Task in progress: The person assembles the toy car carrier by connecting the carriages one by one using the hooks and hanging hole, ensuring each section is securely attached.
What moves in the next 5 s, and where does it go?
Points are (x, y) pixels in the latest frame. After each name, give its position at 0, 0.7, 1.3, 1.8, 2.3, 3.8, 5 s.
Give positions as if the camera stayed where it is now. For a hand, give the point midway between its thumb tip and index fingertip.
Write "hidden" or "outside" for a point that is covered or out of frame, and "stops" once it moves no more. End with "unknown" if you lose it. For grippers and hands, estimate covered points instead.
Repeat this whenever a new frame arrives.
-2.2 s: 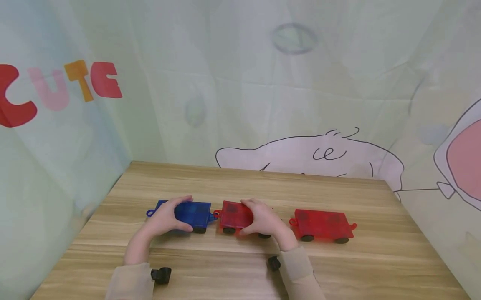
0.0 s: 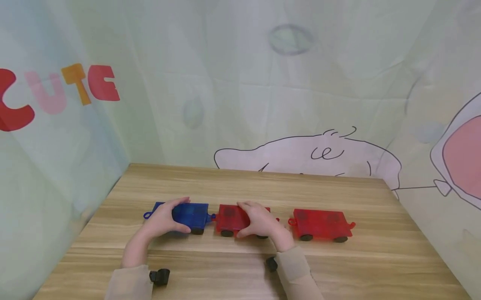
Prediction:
left hand: (184, 211) (184, 212) (198, 194) (214, 190) (235, 191) (246, 213) (246, 215)
right hand: (228, 217) (231, 216) (250, 209) (277, 200) (300, 196) (306, 219) (303, 221)

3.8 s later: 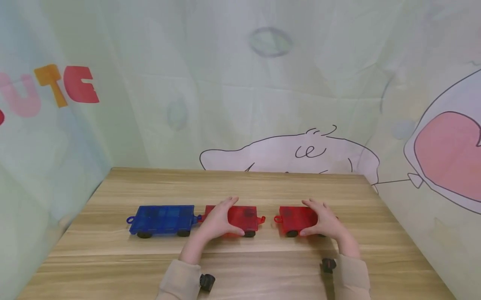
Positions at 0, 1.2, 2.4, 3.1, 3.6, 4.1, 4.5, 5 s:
red toy carriage: (307, 220) (306, 221) (305, 219) (299, 219) (296, 219) stops
right hand: (291, 216) (288, 218) (286, 216) (282, 215) (279, 216) stops

